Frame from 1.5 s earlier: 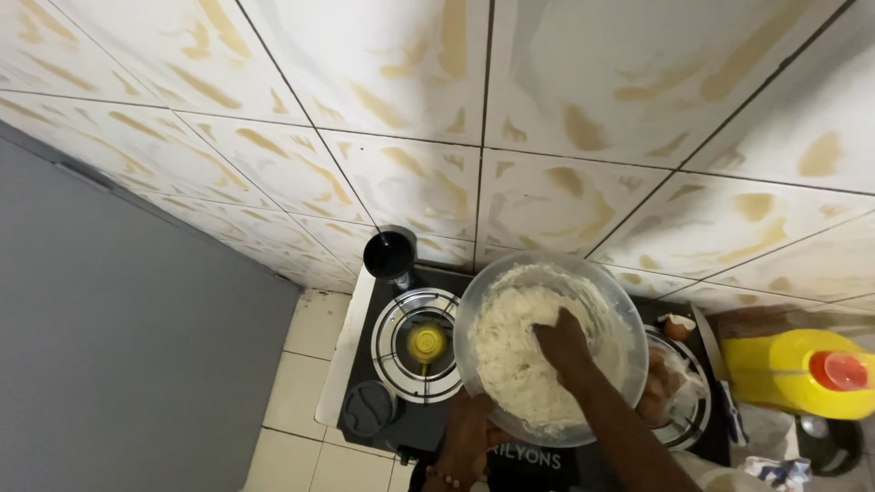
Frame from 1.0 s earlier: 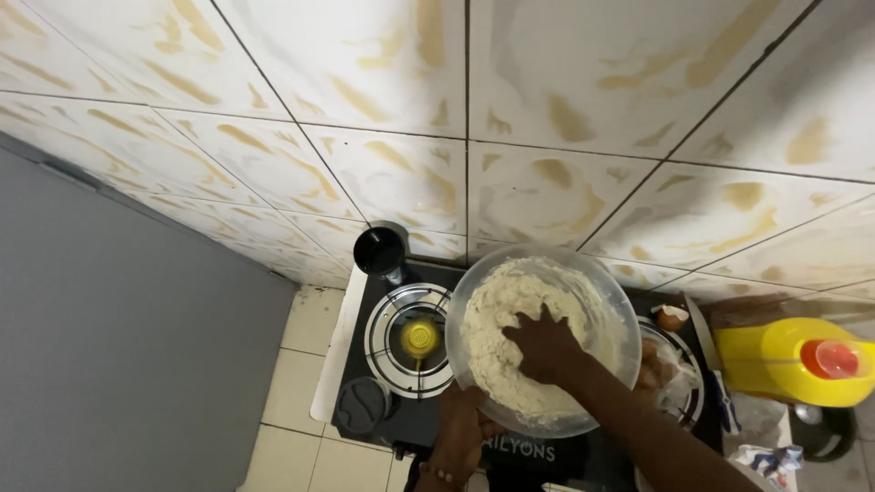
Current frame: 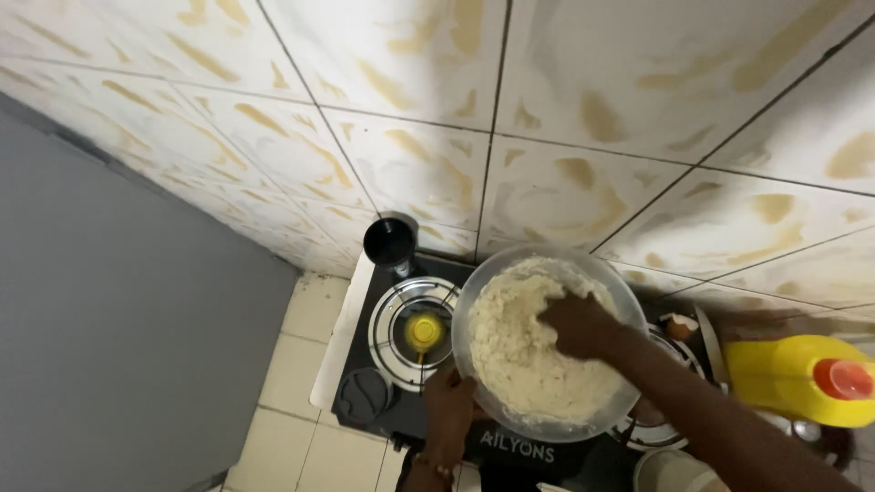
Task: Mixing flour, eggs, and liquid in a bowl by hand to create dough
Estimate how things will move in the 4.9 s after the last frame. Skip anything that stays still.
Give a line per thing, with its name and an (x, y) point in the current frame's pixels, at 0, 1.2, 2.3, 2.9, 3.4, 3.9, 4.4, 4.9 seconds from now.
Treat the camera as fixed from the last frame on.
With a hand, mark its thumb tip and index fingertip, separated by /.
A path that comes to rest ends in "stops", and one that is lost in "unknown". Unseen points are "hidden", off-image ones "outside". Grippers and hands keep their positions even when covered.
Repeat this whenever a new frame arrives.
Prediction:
translucent plastic mixing bowl: (550, 344) (556, 363) (558, 362) (561, 359) (554, 362) stops
pale flour dough: (539, 347) (548, 365) (554, 359) (558, 356) (543, 361) (537, 355) (537, 355) (545, 356)
black cup: (391, 243) (391, 243) (391, 243) (391, 243) (391, 243) (385, 249) (404, 253) (506, 314)
left hand: (474, 379)/(474, 355) (463, 380)/(460, 351) (459, 321)/(465, 297) (457, 323)/(462, 303) (447, 326)/(451, 325) (409, 270)/(345, 238) (426, 278)/(389, 234) (508, 347)/(488, 275)
right hand: (557, 341)/(532, 314) (507, 342)/(493, 313) (518, 377)/(504, 351) (520, 382)/(497, 345) (557, 351)/(529, 328) (557, 350)/(557, 315) (577, 350)/(581, 322) (566, 351)/(566, 340)

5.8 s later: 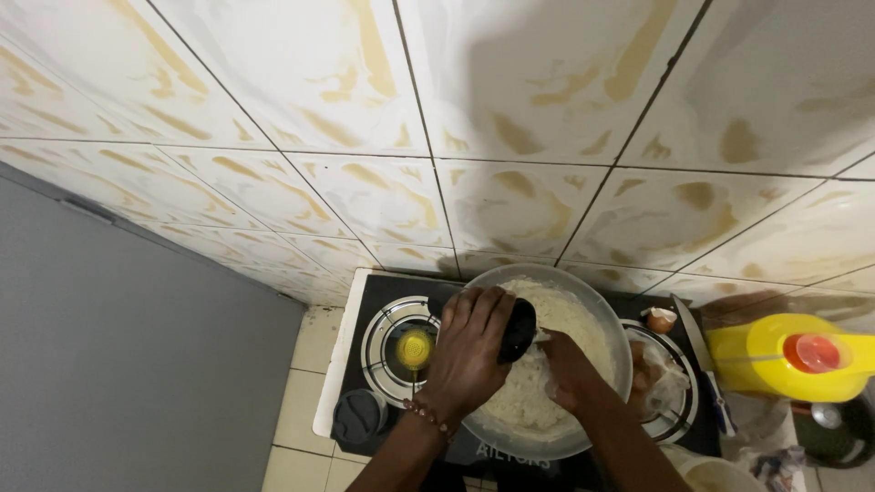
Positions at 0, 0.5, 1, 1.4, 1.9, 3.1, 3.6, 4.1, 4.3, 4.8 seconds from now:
translucent plastic mixing bowl: (536, 361) (536, 361) (536, 361) (536, 361) (536, 361) (523, 348) stops
pale flour dough: (536, 362) (537, 361) (534, 359) (526, 356) (524, 357) (516, 347) (525, 352) (526, 341) stops
black cup: (511, 329) (515, 332) (478, 303) (386, 261) (365, 263) stops
left hand: (508, 352)/(514, 294) (504, 349)/(520, 299) (488, 337)/(465, 271) (410, 284)/(378, 248) (390, 281)/(363, 253) (441, 340)/(445, 317) (442, 337)/(448, 317) stops
right hand: (535, 377)/(517, 366) (539, 381)/(518, 354) (525, 342)/(525, 339) (538, 344)/(539, 323) (551, 354)/(551, 322) (489, 330)/(506, 292) (528, 364)/(517, 335) (474, 361)/(470, 350) (514, 370)/(495, 351) (493, 355)/(493, 305)

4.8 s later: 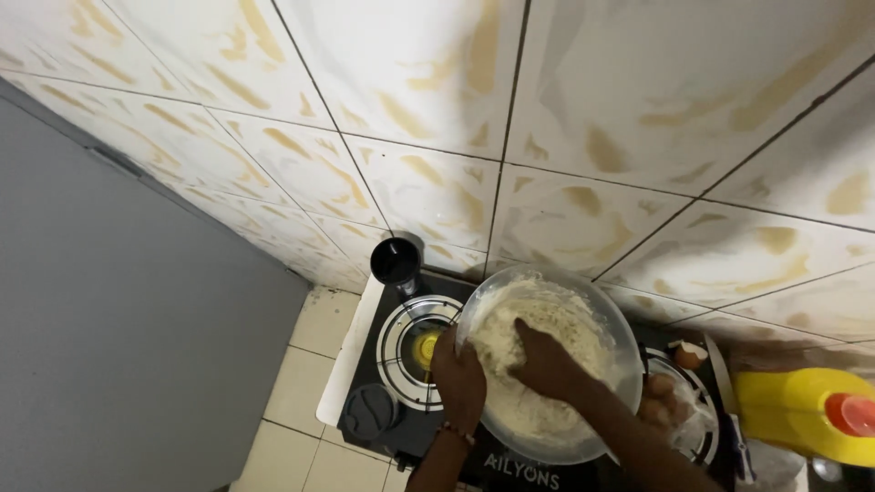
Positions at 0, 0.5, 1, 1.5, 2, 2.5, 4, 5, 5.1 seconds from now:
left hand: (465, 341)/(469, 325) (461, 337)/(464, 322) (465, 347)/(474, 334) (466, 342)/(464, 326) (466, 343)/(473, 335) (464, 343)/(469, 331) (468, 345)/(472, 337) (465, 351)/(467, 331) (466, 361)/(466, 343)
right hand: (508, 369)/(514, 317) (543, 348)/(556, 336) (530, 328)/(545, 305) (550, 372)/(568, 369) (532, 331)/(553, 308) (530, 373)/(536, 358) (490, 348)/(491, 329) (517, 374)/(521, 334) (526, 362)/(534, 329)

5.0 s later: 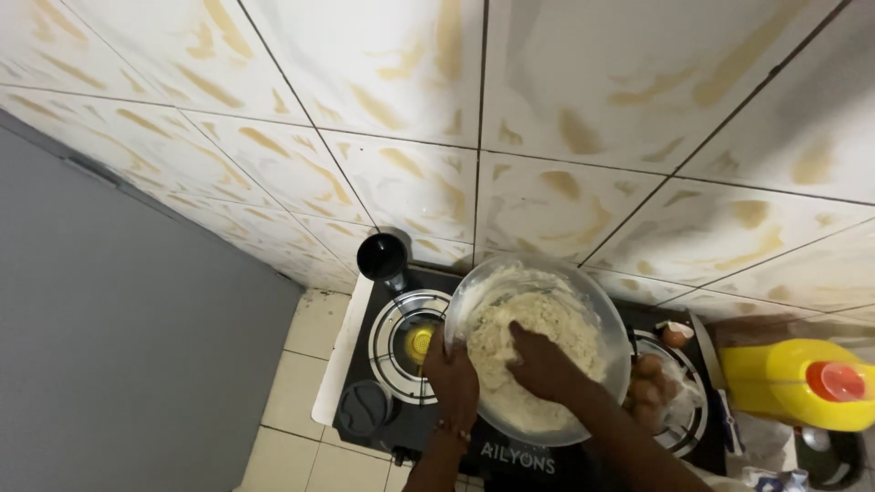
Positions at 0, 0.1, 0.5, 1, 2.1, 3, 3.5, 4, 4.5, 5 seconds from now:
pale flour dough: (533, 358) (527, 358) (524, 345) (524, 343) (524, 352) (524, 355) (518, 342) (520, 353) stops
left hand: (454, 338)/(456, 319) (457, 349)/(456, 331) (496, 403)/(483, 377) (461, 366)/(460, 338) (477, 398)/(474, 363) (485, 391)/(467, 363) (482, 394)/(475, 366) (484, 402)/(471, 375) (484, 400)/(477, 374) (483, 398)/(475, 367)
right hand: (508, 359)/(511, 320) (516, 347)/(523, 314) (535, 353)/(528, 326) (559, 337)/(585, 317) (487, 308)/(499, 290) (549, 322)/(564, 309) (508, 366)/(522, 328) (530, 309)/(549, 288) (512, 356)/(510, 323) (521, 344)/(517, 310)

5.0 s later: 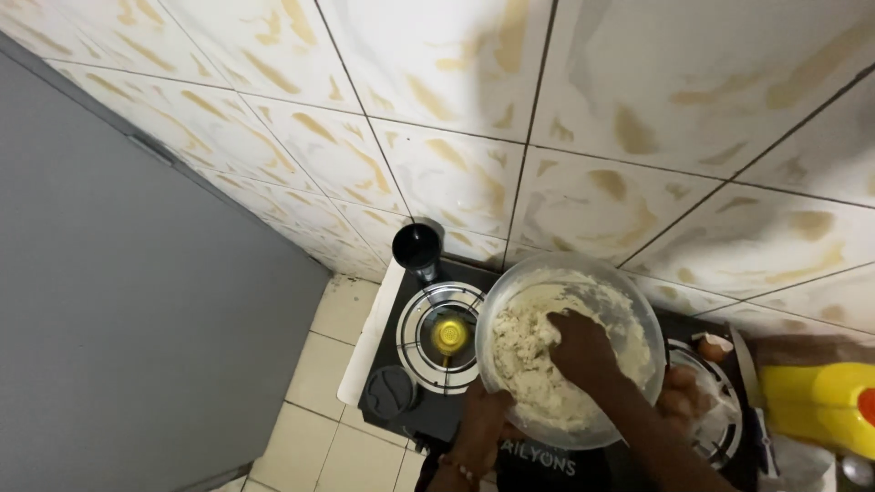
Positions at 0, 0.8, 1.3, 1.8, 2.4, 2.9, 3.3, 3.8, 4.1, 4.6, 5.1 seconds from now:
pale flour dough: (548, 358) (553, 355) (551, 354) (550, 353) (549, 354) (551, 350) (546, 353) (567, 354) (557, 331) (560, 349) (557, 349)
black cup: (417, 249) (417, 249) (417, 249) (417, 249) (417, 249) (418, 241) (399, 257) (536, 340) (642, 423) outside outside
round dark lid: (390, 392) (391, 370) (404, 395) (507, 445) (517, 441) stops
left hand: (511, 396)/(504, 366) (413, 364)/(400, 334) (423, 415)/(389, 367) (523, 469)/(500, 403) (437, 350)/(402, 323) (433, 265)/(399, 222) (420, 289)/(385, 234) (555, 392)/(523, 296) (667, 485)/(640, 371) outside/(682, 460) outside/(668, 459)
right hand: (551, 347)/(549, 313) (574, 354)/(587, 316) (566, 351)/(577, 315) (571, 342)/(582, 308) (575, 342)/(595, 310) (581, 346)/(599, 318) (580, 343)/(598, 312) (594, 337)/(610, 303) (612, 333)/(613, 298) (612, 338)/(617, 297) (604, 332)/(610, 292)

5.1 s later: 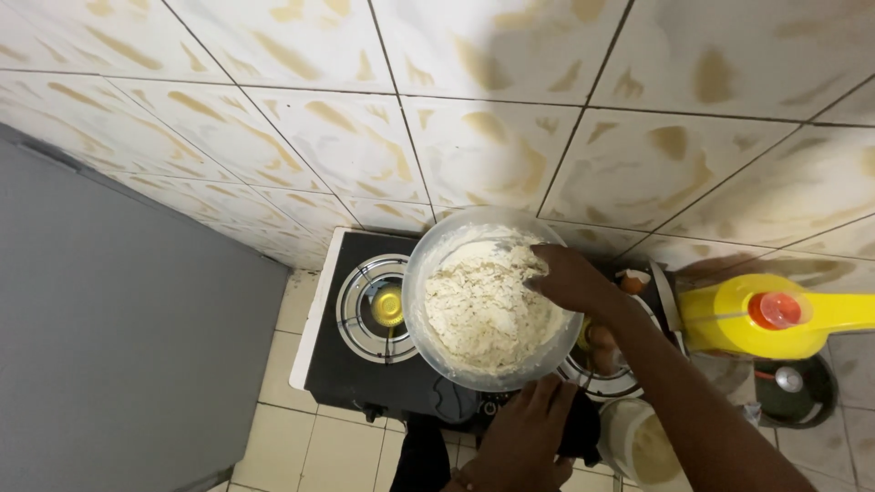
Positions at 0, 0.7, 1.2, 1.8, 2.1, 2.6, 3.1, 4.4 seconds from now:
translucent plastic mixing bowl: (494, 299) (498, 301) (451, 285) (382, 306) (372, 303) stops
pale flour dough: (488, 306) (489, 308) (454, 298) (398, 317) (392, 318) (383, 313) stops
black cup: (574, 425) (570, 420) (570, 420) hidden hidden hidden (554, 416) hidden
left hand: (571, 466)/(577, 387) (427, 322)/(424, 315) (381, 331)/(385, 327) (323, 353)/(332, 353) (223, 455)/(332, 388) (463, 444)/(421, 380) (524, 441)/(515, 367) unknown
right hand: (527, 283)/(533, 245) (520, 283)/(525, 248) (493, 278)/(500, 243) (414, 290)/(422, 254) (408, 315)/(405, 269) (406, 299)/(380, 277) (422, 280)/(399, 264) (400, 276)/(405, 260)

